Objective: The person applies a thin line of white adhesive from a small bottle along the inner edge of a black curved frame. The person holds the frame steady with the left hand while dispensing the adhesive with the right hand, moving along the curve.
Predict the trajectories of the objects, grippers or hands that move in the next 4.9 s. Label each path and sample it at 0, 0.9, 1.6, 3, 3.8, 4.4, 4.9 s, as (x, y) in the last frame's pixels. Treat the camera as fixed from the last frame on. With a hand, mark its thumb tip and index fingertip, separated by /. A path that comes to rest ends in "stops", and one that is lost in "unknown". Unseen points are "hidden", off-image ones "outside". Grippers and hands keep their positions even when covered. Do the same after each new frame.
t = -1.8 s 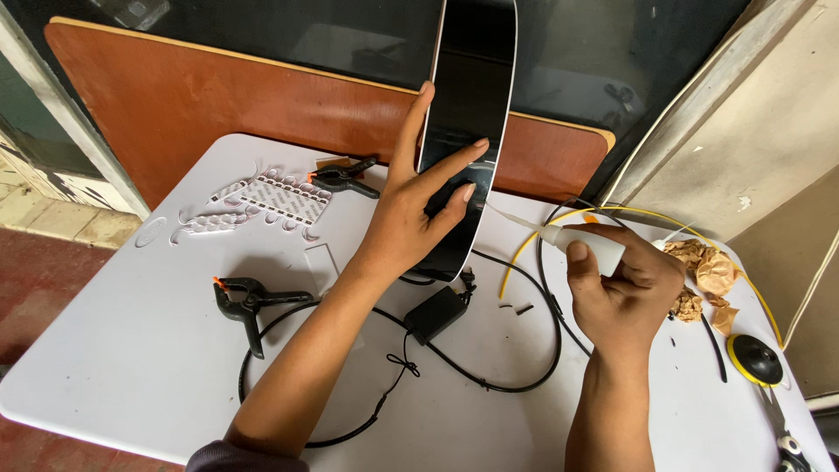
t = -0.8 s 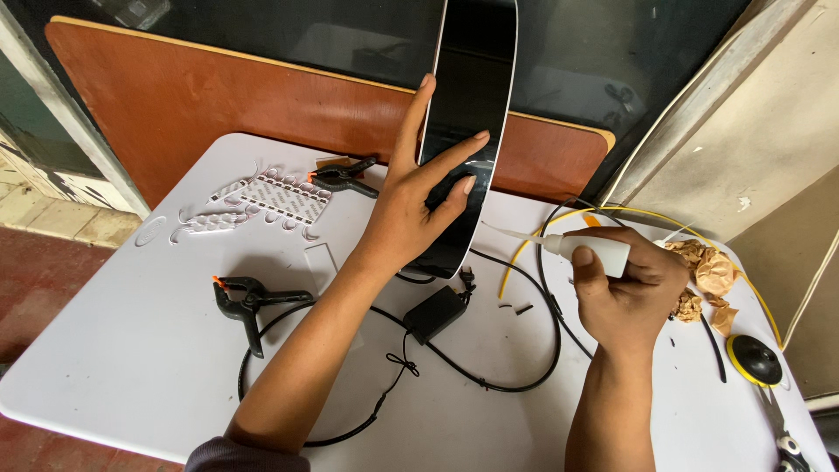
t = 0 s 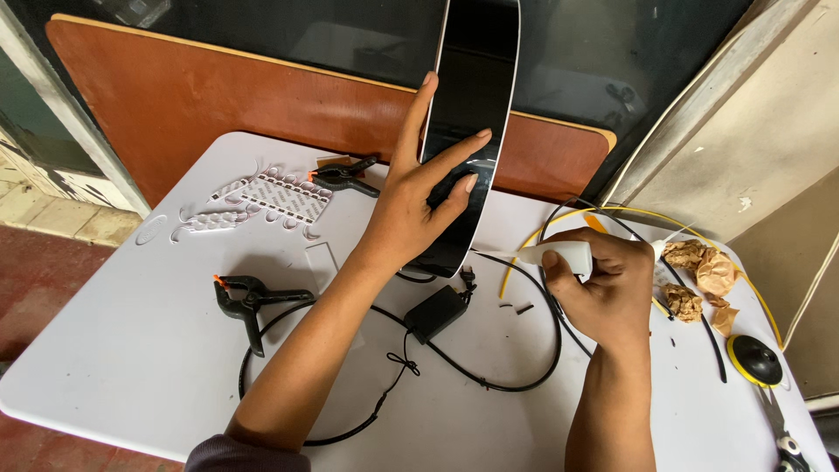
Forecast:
small white glue bottle with long nozzle: (561, 257) (631, 211) (548, 201) (611, 228) (607, 234) (608, 243) (598, 251)
left hand: (469, 171)/(487, 134) (456, 216)/(470, 186) (447, 247)/(454, 210) (478, 210)/(478, 172) stops
right hand: (556, 257)/(545, 256) (633, 219)/(617, 201) (554, 208)/(541, 193) (603, 222)/(592, 231) (602, 225)/(595, 234) (598, 231)/(587, 253) (588, 238)/(575, 250)

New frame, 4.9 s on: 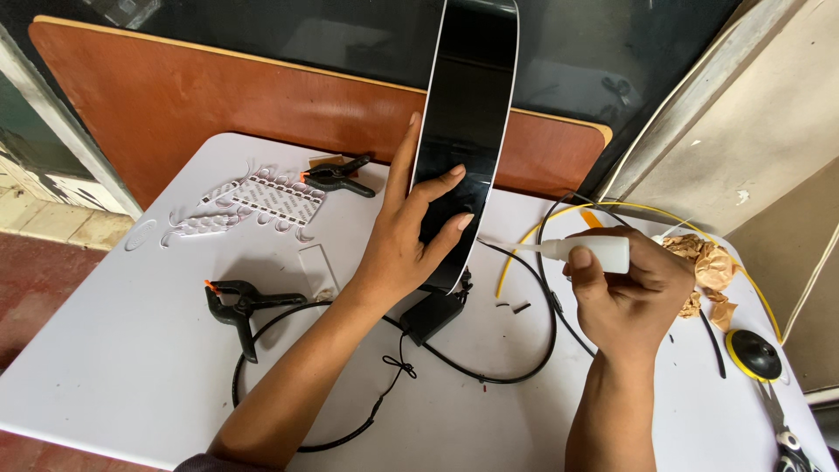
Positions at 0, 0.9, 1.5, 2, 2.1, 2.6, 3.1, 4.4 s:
black round frame with white edges: (463, 142) (464, 144) (462, 144) (480, 135) (481, 127) (478, 132) (498, 153) (447, 142)
small white glue bottle with long nozzle: (594, 253) (585, 216) (523, 221) (519, 222) (515, 222) (515, 222) (530, 229) (503, 230)
left hand: (465, 211)/(466, 173) (466, 213)/(467, 173) (465, 216)/(406, 123) (473, 244)/(425, 152) (470, 243)/(425, 153) (437, 238)/(423, 163) (442, 213)/(442, 165) (442, 224)/(399, 148)
right hand: (583, 239)/(570, 252) (574, 225)/(586, 213) (524, 214)/(496, 197) (525, 221)/(503, 237) (521, 218)/(498, 232) (519, 213)/(497, 231) (533, 217)/(509, 237) (499, 216)/(473, 224)

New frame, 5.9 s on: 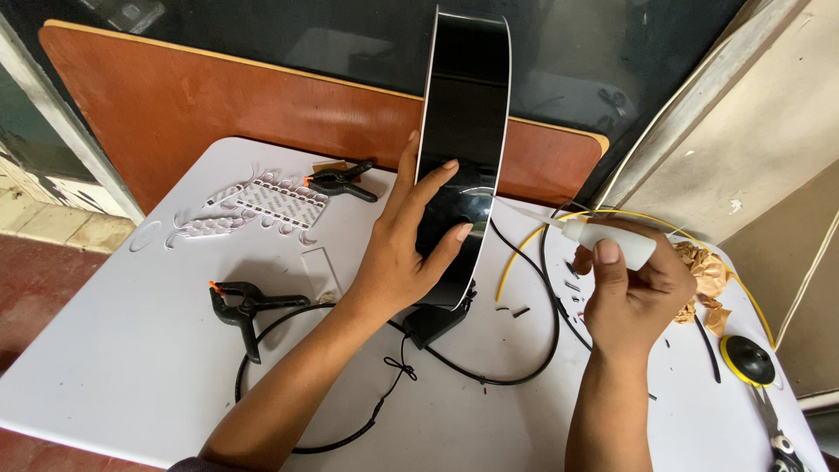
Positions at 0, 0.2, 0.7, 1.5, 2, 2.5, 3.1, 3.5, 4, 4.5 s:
small white glue bottle with long nozzle: (615, 243) (609, 245) (603, 252) (602, 261) (598, 269) (589, 271) (571, 274) (565, 277) (586, 210) (510, 225)
left hand: (462, 224)/(451, 164) (464, 224)/(453, 164) (462, 222)/(450, 163) (462, 224)/(448, 163) (458, 223)/(447, 163) (459, 224)/(448, 164) (459, 224)/(445, 164) (460, 225)/(446, 167) (456, 224)/(389, 143) (454, 230)/(420, 147)
right hand: (606, 241)/(601, 250) (602, 240)/(592, 251) (594, 241)/(585, 270) (595, 250)/(582, 268) (591, 258)/(578, 268) (579, 262)/(569, 265) (554, 264)/(548, 272) (547, 269)/(542, 277) (582, 220)/(586, 215) (519, 232)/(507, 200)

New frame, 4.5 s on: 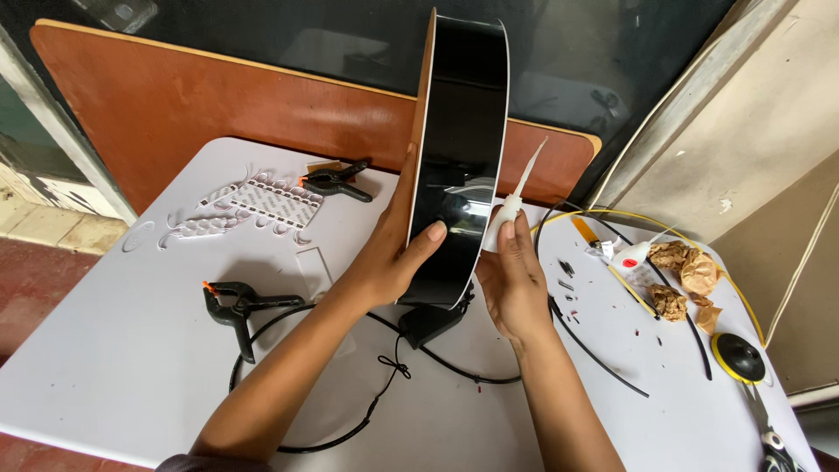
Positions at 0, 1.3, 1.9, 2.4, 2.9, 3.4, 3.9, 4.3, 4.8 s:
small white glue bottle with long nozzle: (502, 223) (499, 229) (493, 221) (523, 217) (599, 235) (582, 237) (578, 241) (574, 246) (557, 253)
left hand: (445, 227)/(412, 145) (441, 216)/(355, 129) (439, 248)/(409, 178) (443, 225)/(436, 169) stops
right hand: (510, 229)/(500, 198) (503, 224)/(479, 230) (500, 221)/(479, 219) (512, 225)/(516, 209) (588, 229)/(586, 227) (567, 231)/(566, 235) (569, 233)/(567, 238) (563, 236)/(563, 243) (546, 244)/(545, 257)

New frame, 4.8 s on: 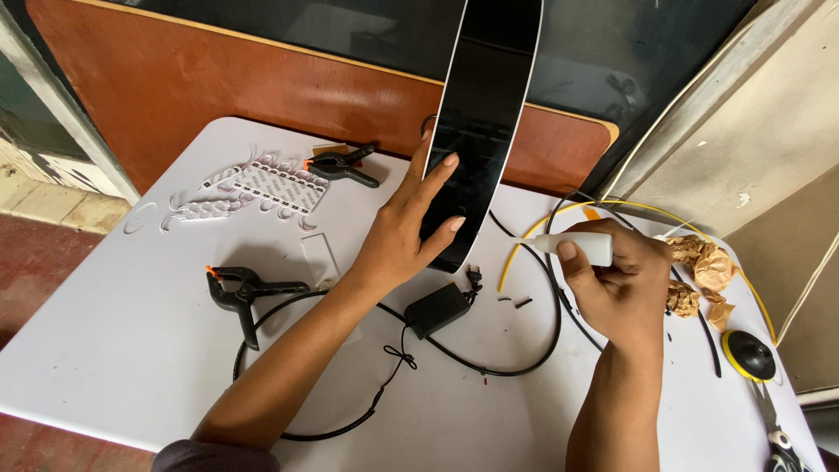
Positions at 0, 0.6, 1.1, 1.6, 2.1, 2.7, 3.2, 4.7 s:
small white glue bottle with long nozzle: (578, 246) (564, 254) (540, 263) (534, 269) (597, 251) (564, 214) (526, 221) (508, 226)
left hand: (460, 214)/(456, 155) (461, 215)/(457, 155) (460, 216)/(456, 157) (461, 217)/(458, 158) (462, 217)/(456, 157) (460, 215)/(387, 127) (460, 243)/(424, 160) (455, 243)/(430, 162)
right hand: (567, 238)/(565, 251) (549, 249)/(552, 260) (520, 264)/(522, 267) (518, 278)/(514, 269) (586, 257)/(577, 249) (571, 208)/(550, 198) (534, 220)/(518, 220) (515, 224)/(498, 216)

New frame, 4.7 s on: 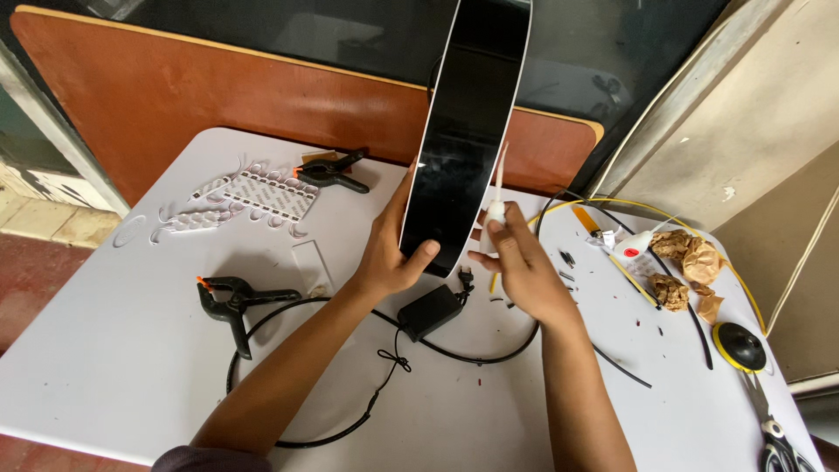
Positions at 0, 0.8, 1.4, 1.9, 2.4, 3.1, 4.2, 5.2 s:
small white glue bottle with long nozzle: (493, 226) (611, 217) (589, 223) (588, 228) (589, 232) (586, 239) (577, 246) (561, 250)
left hand: (439, 244)/(413, 165) (446, 222)/(441, 165) stops
right hand: (499, 224)/(483, 216) (602, 219)/(595, 196) (574, 217)/(577, 210) (579, 226)/(576, 226) (579, 225)/(576, 224) (576, 229)/(572, 234) (562, 243)/(558, 252) (545, 245)/(542, 252)

